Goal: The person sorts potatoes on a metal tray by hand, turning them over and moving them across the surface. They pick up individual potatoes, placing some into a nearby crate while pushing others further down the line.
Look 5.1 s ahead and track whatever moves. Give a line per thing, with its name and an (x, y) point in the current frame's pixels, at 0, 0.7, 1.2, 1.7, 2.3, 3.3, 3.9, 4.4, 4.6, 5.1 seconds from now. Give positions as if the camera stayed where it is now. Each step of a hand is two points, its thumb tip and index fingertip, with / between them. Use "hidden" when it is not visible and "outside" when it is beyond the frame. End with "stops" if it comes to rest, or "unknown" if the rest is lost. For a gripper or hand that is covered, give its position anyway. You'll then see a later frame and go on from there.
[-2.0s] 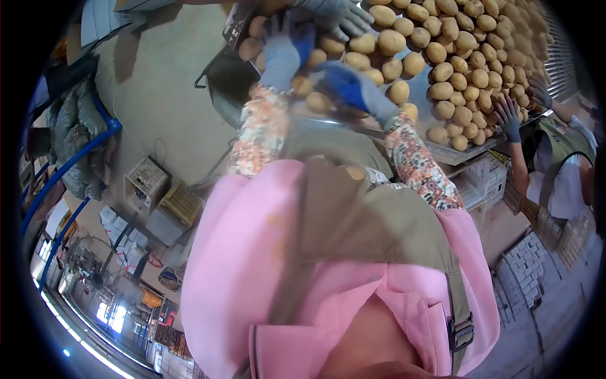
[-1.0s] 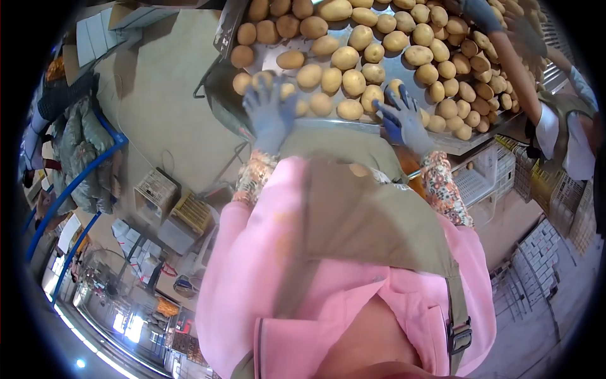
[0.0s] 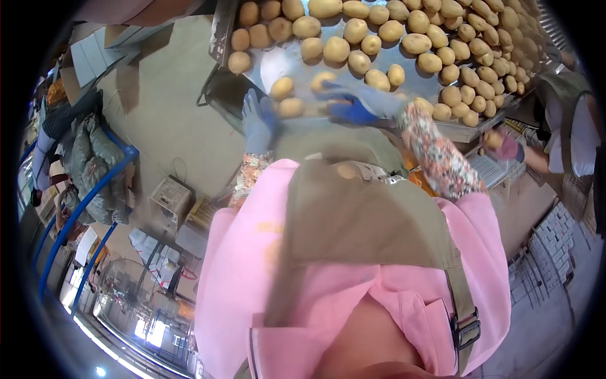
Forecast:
left hand: (272, 101)/(252, 89) (317, 30)/(297, 12) (316, 106)/(313, 78) (281, 69)/(257, 52) (284, 101)/(262, 84) (280, 123)/(274, 115) (311, 76)/(303, 56) (260, 98)/(234, 82) (298, 49)/(286, 30) (307, 106)/(306, 86)
right hand: (340, 86)/(324, 78) (375, 104)/(369, 90) (329, 118)/(318, 100) (335, 115)/(326, 104) (333, 113)/(325, 101) (321, 114)/(307, 94) (319, 116)/(308, 106) (381, 110)/(389, 87) (343, 109)/(347, 86) (395, 114)/(396, 96)

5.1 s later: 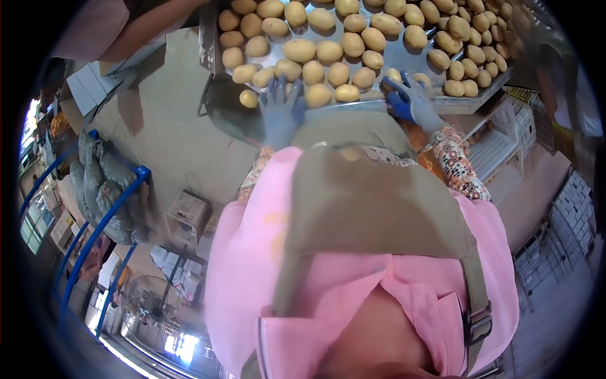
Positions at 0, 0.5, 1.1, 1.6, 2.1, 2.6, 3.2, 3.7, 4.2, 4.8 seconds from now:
large oval yellow potato: (299, 50) (295, 61) (314, 71) (331, 94) (298, 93) (291, 64) (287, 62) hidden hidden hidden
left hand: (303, 101)/(299, 82) (313, 54)/(288, 33) (331, 78)/(301, 41) (348, 107)/(315, 57) (273, 76)/(326, 72) (302, 77)/(291, 55) (294, 103)/(285, 87) (309, 59)/(297, 40) (266, 99)/(247, 89) (268, 103)/(252, 87)
right hand: (391, 96)/(389, 77) (323, 102)/(312, 85) (355, 81)/(352, 72) (343, 75)/(333, 69) (352, 81)/(357, 67) (380, 71)/(374, 59) (332, 78)/(318, 61) (309, 110)/(302, 101) (370, 79)/(371, 57) (365, 95)/(360, 77)

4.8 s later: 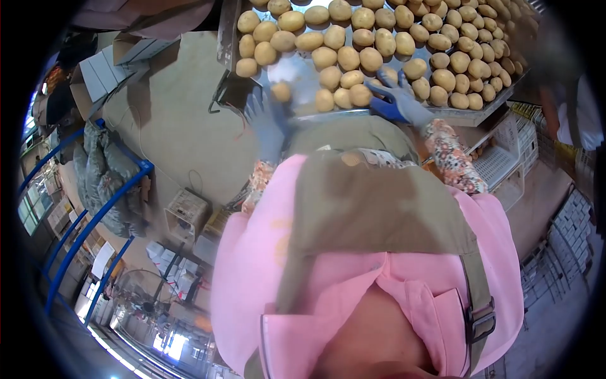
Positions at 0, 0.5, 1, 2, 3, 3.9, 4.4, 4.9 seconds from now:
left hand: (279, 104)/(266, 87) (320, 62)/(302, 37) (329, 92)/(316, 68) (311, 91)/(298, 71) (319, 86)/(304, 60) (292, 80)/(280, 63) (282, 38)/(283, 19) (314, 65)/(292, 43)
right hand: (375, 102)/(371, 85) (383, 72)/(380, 52) (352, 103)/(343, 90) (361, 79)/(352, 62) (398, 59)/(398, 43) (417, 92)/(423, 80) (362, 91)/(355, 78) (376, 91)/(375, 73)

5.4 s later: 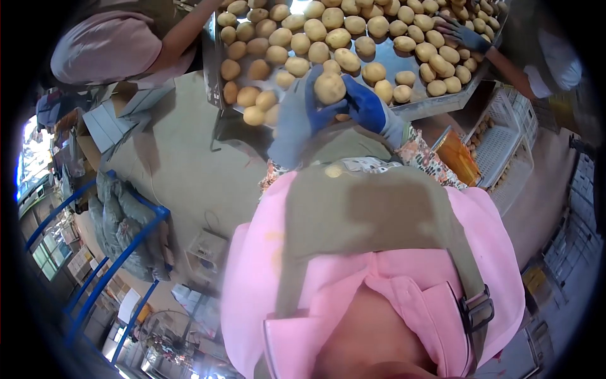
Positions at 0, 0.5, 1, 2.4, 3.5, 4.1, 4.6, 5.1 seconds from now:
round yellow potato: (329, 87) (347, 75) hidden (465, 154) hidden hidden hidden hidden
left hand: (345, 106)/(320, 70) (346, 107)/(331, 73) (317, 102)/(302, 81) (295, 124)/(278, 106) (269, 127)/(246, 117) (273, 146)/(251, 136) (269, 127)/(265, 126) (280, 167)/(275, 166)
right hand: (341, 103)/(330, 84) (341, 88)/(333, 77) (334, 106)/(332, 94) (454, 155)/(454, 152) (327, 121)/(320, 125) (394, 102)/(390, 86) (327, 112)/(318, 100) (353, 103)/(347, 90)

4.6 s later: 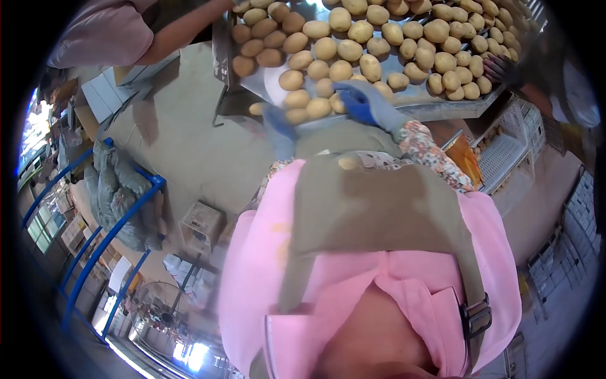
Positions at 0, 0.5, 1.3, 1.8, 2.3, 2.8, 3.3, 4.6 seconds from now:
left hand: (278, 106)/(273, 104) (285, 148)/(279, 146) (312, 94)/(299, 76) (299, 77)/(277, 63) (285, 117)/(261, 108) (304, 111)/(285, 92) (317, 81)/(299, 63) (284, 108)/(264, 93)
right hand: (343, 101)/(336, 87) (372, 94)/(367, 80) (335, 104)/(324, 93) (345, 109)/(337, 99) (389, 92)/(390, 71) (360, 87)/(355, 72) (331, 106)/(322, 94) (401, 100)/(416, 72)

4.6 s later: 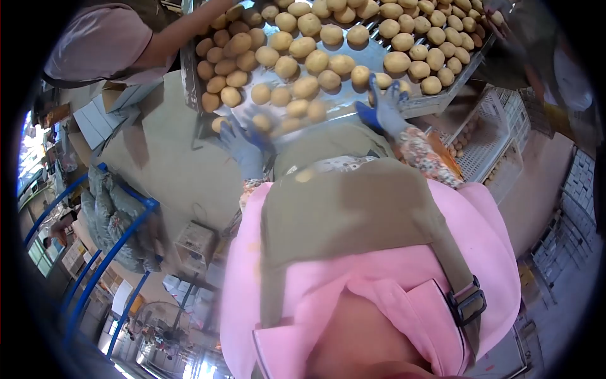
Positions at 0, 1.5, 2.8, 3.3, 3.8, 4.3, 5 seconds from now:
small oval yellow potato: hidden hidden hidden hidden (300, 57) (325, 69) (349, 86)
left hand: (249, 128)/(230, 116) (265, 131)/(262, 117) (246, 81)/(233, 68) (260, 97)/(249, 86) (260, 119)/(249, 106) (281, 103)/(267, 84) (309, 100)/(300, 76)
right hand: (359, 105)/(372, 76) (315, 133)/(312, 120) (277, 130)/(272, 121) (332, 75)/(329, 63) (298, 52)/(304, 33) (320, 71)/(322, 58) (353, 77)/(342, 69)

